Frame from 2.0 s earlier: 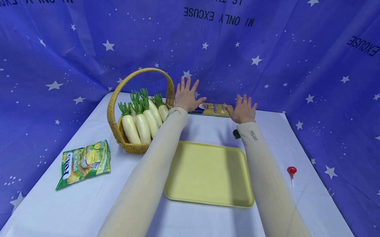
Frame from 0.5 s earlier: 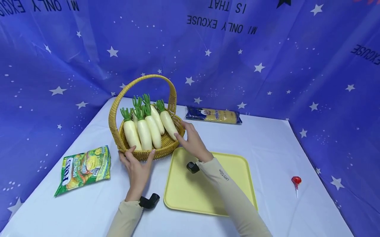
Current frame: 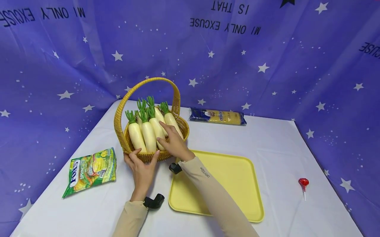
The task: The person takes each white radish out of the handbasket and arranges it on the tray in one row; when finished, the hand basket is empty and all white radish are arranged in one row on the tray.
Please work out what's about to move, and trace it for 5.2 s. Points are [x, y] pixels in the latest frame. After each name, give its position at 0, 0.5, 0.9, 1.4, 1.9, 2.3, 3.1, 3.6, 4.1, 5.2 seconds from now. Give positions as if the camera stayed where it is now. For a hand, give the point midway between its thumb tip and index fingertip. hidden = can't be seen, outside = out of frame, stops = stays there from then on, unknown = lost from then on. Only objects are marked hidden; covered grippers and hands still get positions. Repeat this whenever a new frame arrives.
white radish with green top: [157, 131] [157, 132] [157, 132] [157, 132] [157, 132] [157, 132] [163, 122] [182, 138] [191, 177] [177, 184]
right hand: [157, 130] [157, 130] [157, 134] [157, 133] [158, 133] [158, 132] [165, 122] [184, 139] [193, 175] [185, 178]

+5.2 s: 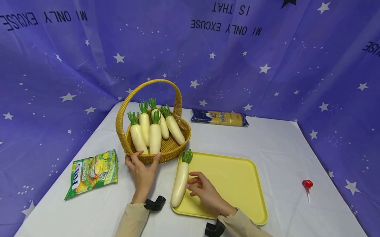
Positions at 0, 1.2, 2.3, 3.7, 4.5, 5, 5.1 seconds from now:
white radish with green top: [155, 138] [155, 138] [154, 139] [158, 131] [193, 157] [195, 182] [194, 183]
right hand: [187, 180] [167, 133] [152, 131] [161, 123] [196, 147] [197, 171] [196, 172]

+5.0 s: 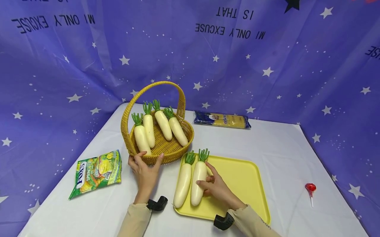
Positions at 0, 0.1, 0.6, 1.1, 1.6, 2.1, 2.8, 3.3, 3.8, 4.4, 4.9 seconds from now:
white radish with green top: [198, 182] [197, 184] [197, 187] stops
right hand: [200, 172] [199, 173] [197, 176] [195, 176] [190, 168] [180, 145] [169, 128] [172, 128] [173, 127] [173, 130] [172, 131]

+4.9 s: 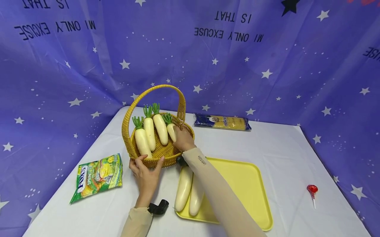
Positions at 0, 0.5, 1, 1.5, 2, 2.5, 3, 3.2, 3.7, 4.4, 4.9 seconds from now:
white radish with green top: [173, 134] [173, 132] [176, 130] [195, 146] [213, 180] [212, 192] [212, 192] [209, 184] stops
right hand: [173, 134] [172, 131] [177, 125] [200, 142] [217, 175] [214, 187] [219, 183] [221, 182] [214, 170] [186, 138] [167, 131]

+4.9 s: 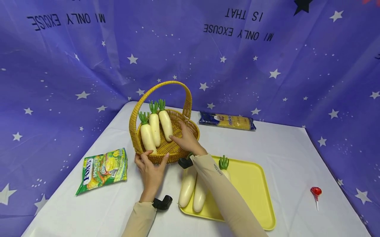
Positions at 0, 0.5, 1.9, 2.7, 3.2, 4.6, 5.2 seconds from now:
white radish with green top: [166, 125] [166, 125] [165, 124] [177, 126] [238, 157] [245, 191] [258, 194]
right hand: [173, 128] [167, 122] [166, 126] [179, 128] [233, 159] [235, 188] [231, 170]

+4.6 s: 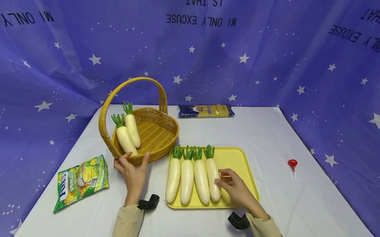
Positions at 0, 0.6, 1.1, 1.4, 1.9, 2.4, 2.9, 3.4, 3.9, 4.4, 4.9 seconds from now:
right hand: [215, 176] [208, 160] [196, 155] [190, 153] [173, 146] [146, 136] [126, 135] [123, 141] [125, 142] [126, 141] [130, 132]

